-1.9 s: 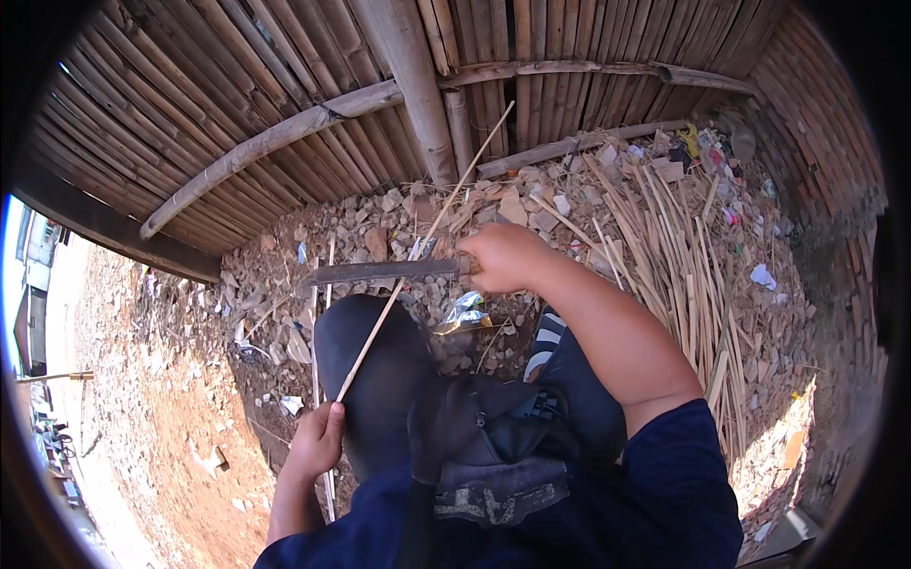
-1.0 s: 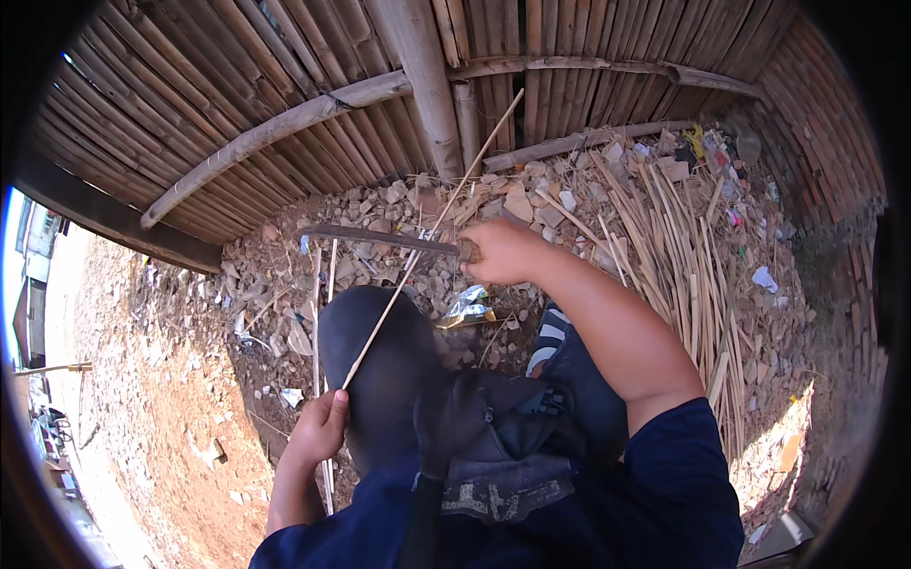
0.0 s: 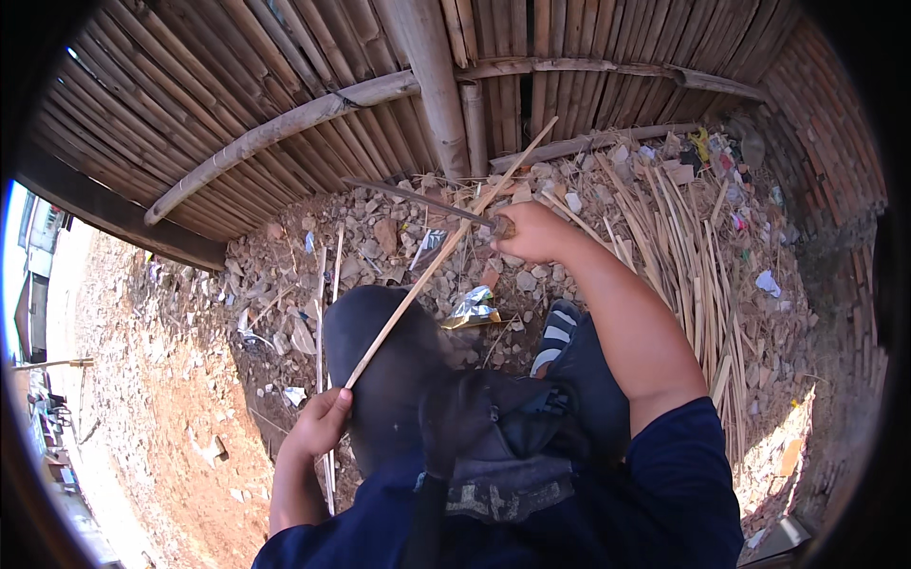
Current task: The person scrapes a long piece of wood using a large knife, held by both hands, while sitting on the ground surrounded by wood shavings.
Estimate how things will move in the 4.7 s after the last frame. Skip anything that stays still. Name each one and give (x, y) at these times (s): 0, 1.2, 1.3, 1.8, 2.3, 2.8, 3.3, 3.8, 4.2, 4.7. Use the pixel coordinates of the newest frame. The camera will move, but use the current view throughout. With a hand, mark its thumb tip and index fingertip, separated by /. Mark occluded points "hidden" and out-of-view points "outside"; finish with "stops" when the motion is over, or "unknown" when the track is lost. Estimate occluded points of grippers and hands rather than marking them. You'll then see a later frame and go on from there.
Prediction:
long thin bamboo strip: (447, 249) (449, 239) (448, 249) (447, 242) (439, 251) (439, 240) (442, 249) (443, 243) (431, 238) (445, 247)
large knife: (437, 205) (447, 215) (486, 173) (425, 225) (400, 275) (401, 238) (429, 212) (406, 231) (417, 218) (407, 249)
left hand: (346, 390)/(350, 416) (344, 389)/(344, 417) (347, 391)/(346, 418) (350, 392)/(343, 409) (351, 389)/(344, 402) stops
right hand: (493, 250)/(494, 227) (517, 248)/(517, 222) (535, 231)/(538, 207) (497, 258)/(496, 225) (477, 285)/(471, 263) (470, 278)/(469, 259) (487, 261)/(486, 242) (472, 274)/(472, 255) (481, 261)/(483, 243) (487, 274)/(483, 250)

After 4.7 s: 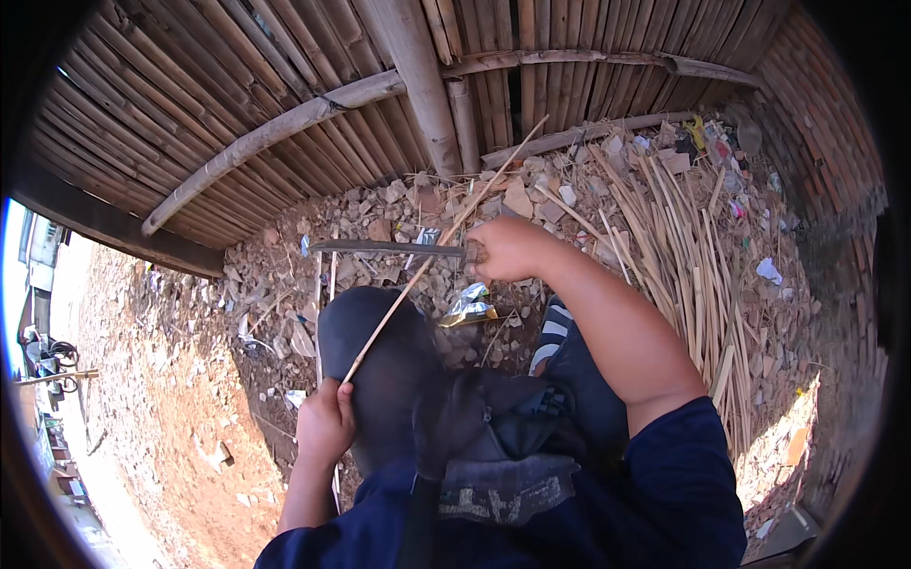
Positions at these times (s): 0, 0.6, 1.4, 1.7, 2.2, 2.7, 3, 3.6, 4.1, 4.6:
long thin bamboo strip: (440, 245) (439, 240) (445, 252) (446, 238) (431, 225) (432, 226) (433, 227) (435, 228) stops
large knife: (401, 248) (416, 214) (448, 198) (421, 208) (425, 196) (414, 209) (437, 192) (420, 216) (416, 222) (420, 226)
right hand: (483, 270)/(478, 246) (483, 258)/(484, 241) (507, 240)/(505, 222) (497, 247)/(494, 229) (497, 240)/(491, 213) (493, 247)/(486, 225) (507, 227)/(501, 209) (497, 250)/(493, 231) (495, 255)/(491, 235) (503, 248)/(501, 221)

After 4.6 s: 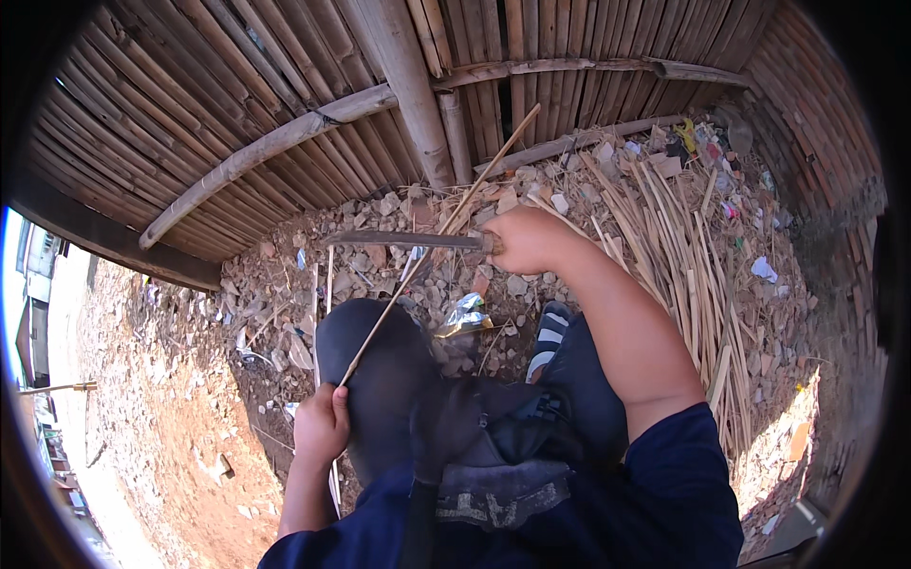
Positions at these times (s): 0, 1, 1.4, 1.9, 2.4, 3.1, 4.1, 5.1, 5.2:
long thin bamboo strip: (434, 242) (435, 241) (441, 241) (443, 242) (456, 250) (449, 242) stops
large knife: (414, 239) (415, 236) (446, 198) (442, 206) (453, 198) (477, 169) (474, 173) (491, 163) (480, 169)
right hand: (495, 258)/(493, 232) (494, 261)/(489, 233) (515, 233)/(521, 212) (519, 237)/(521, 215) (522, 237)/(522, 209) (540, 220)/(541, 197) (537, 226)/(535, 201) stops

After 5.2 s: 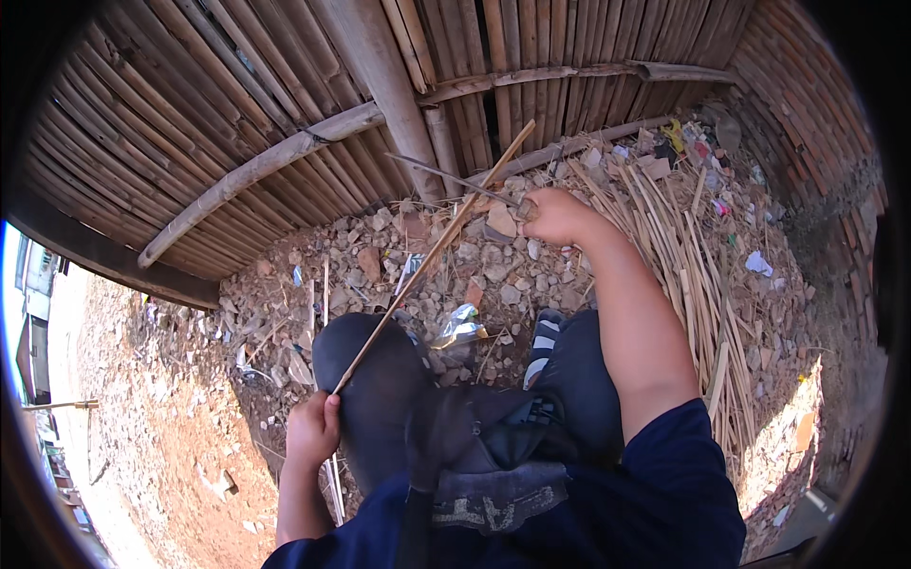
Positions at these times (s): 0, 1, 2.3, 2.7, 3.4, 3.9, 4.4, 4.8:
long thin bamboo strip: (431, 253) (428, 255) (445, 267) (444, 268) (433, 248) (433, 247) (416, 277) (412, 276)
large knife: (463, 182) (447, 206) (461, 204) (470, 197) (481, 168) (467, 178) (446, 213) (433, 209)
left hand: (334, 394)/(327, 410) (335, 395)/(327, 411) (337, 396)/(328, 406) (336, 395)/(327, 409) (333, 393)/(327, 409) (332, 391)/(326, 407) (319, 421)/(314, 440) (316, 424)/(313, 442)
right hand: (521, 234)/(520, 214) (513, 246)/(512, 219) (523, 245)/(521, 217) (533, 239)/(533, 213) (532, 226)/(533, 202) (523, 233)/(522, 210) (510, 254)/(504, 223) (498, 255)/(495, 229)

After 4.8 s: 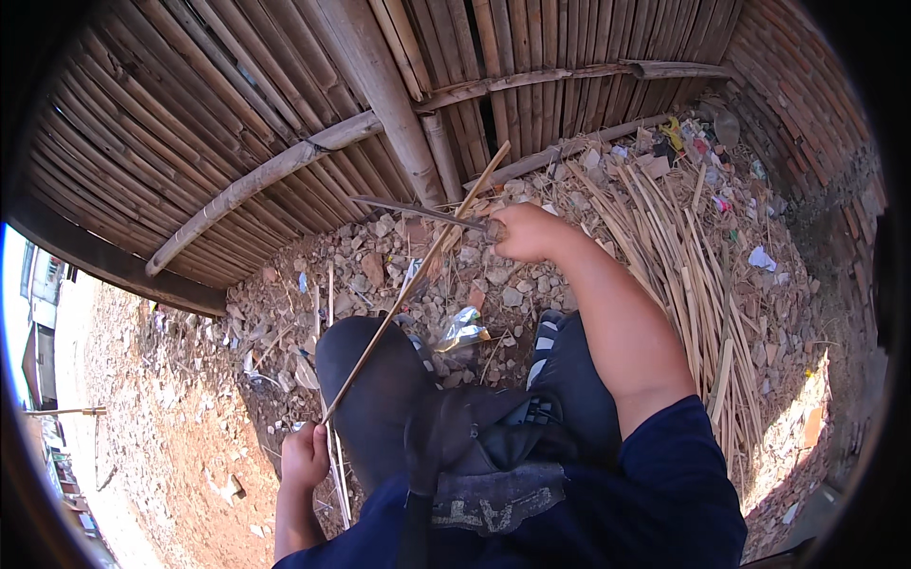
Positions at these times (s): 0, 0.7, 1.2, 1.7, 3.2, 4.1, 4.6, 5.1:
long thin bamboo strip: (413, 280) (420, 283) (418, 284) (416, 275) (414, 279) (417, 267) (416, 254) (408, 255)
large knife: (431, 213) (452, 194) (442, 203) (419, 224) (419, 240) (413, 225) (423, 205) (442, 181)
left hand: (320, 425)/(317, 443) (318, 422)/(315, 438) (319, 423)/(314, 438) (319, 422)/(317, 437) (319, 417)/(317, 430) (323, 413)/(323, 427) stops
right hand: (496, 258)/(493, 232) (500, 248)/(503, 227) (500, 249)/(501, 227) (494, 254)/(492, 231) (486, 268)/(482, 241) (488, 253)/(484, 226) (499, 240)/(498, 215) (506, 230)/(506, 201)

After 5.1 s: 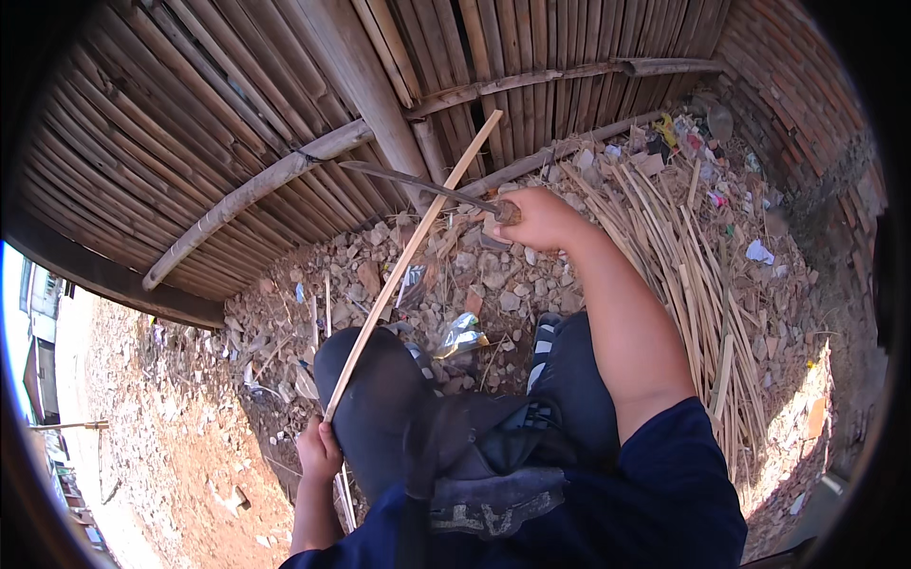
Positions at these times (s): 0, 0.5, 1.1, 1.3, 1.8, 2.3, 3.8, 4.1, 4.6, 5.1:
long thin bamboo strip: (403, 263) (398, 261) (412, 276) (411, 275) (407, 265) (406, 264) (415, 278) stops
large knife: (434, 188) (414, 221) (412, 234) (413, 236) (420, 209) (417, 196) (453, 191) (432, 208) (439, 204) (433, 218)
left hand: (325, 421)/(326, 433) (336, 427)/(327, 440) (334, 432)/(336, 451) (336, 430)/(339, 449) stops
right hand: (500, 235)/(500, 206) (484, 255)/(480, 224) (481, 266)/(478, 235) (481, 267)/(480, 240) (477, 259)/(476, 231) (473, 254)/(477, 228) (504, 239)/(508, 215) (496, 250)/(493, 223) (500, 248)/(498, 223) (497, 258)/(492, 228)

